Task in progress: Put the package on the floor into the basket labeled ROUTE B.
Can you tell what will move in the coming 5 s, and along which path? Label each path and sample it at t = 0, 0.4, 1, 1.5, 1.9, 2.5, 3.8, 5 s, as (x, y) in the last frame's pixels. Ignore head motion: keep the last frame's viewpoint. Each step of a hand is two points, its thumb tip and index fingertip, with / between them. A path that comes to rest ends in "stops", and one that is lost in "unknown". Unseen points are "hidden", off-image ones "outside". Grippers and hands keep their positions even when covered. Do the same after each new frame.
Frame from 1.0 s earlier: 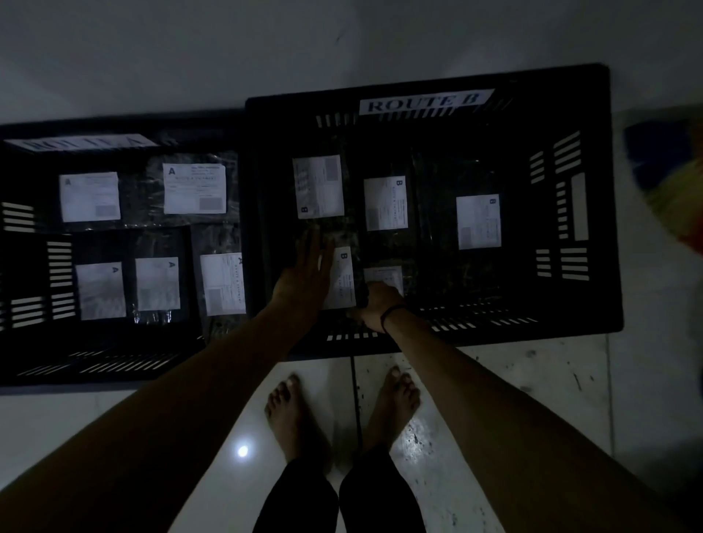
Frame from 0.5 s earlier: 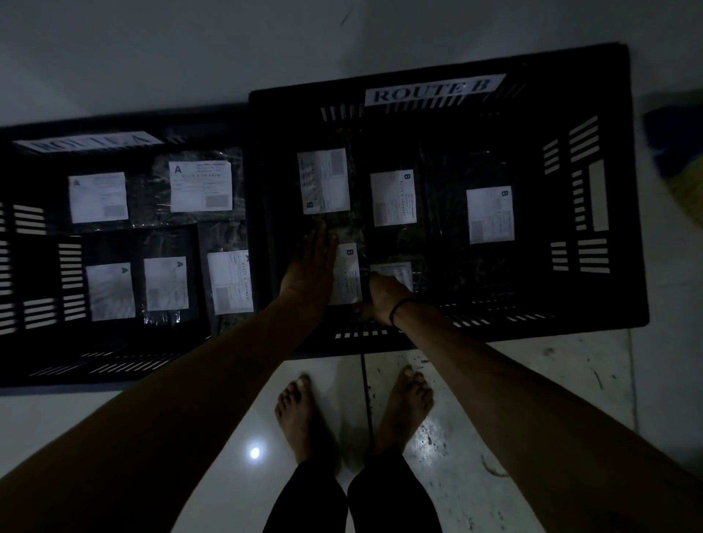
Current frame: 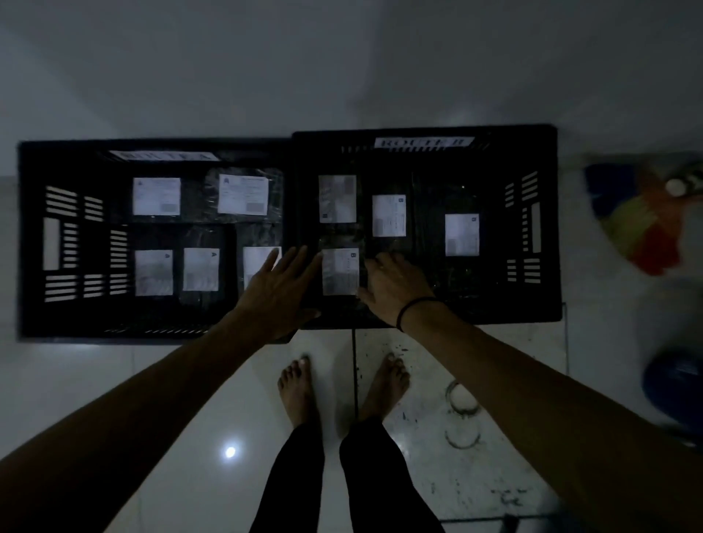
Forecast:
large flat black package with white label: hidden outside outside outside outside outside outside (428, 242)
left hand: (315, 313)/(308, 251) outside outside outside outside outside outside (393, 222)/(386, 231)
right hand: (356, 288)/(368, 261) (69, 357)/(105, 268) outside outside outside outside outside (470, 232)/(474, 231)

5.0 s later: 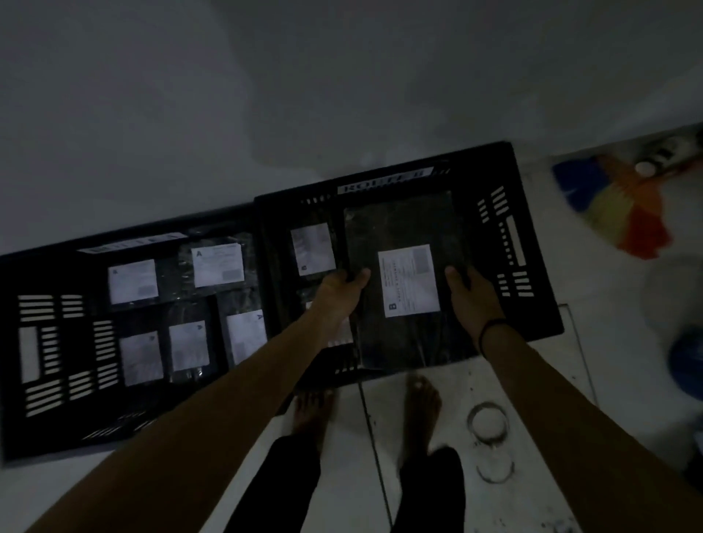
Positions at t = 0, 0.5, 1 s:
large flat black package with white label: (408, 280) (396, 269) (391, 267)
left hand: (368, 267)/(364, 276) (368, 266)/(356, 268) (397, 316)/(373, 254)
right hand: (446, 263)/(452, 259) (427, 253)/(428, 252) (409, 285)/(424, 245)

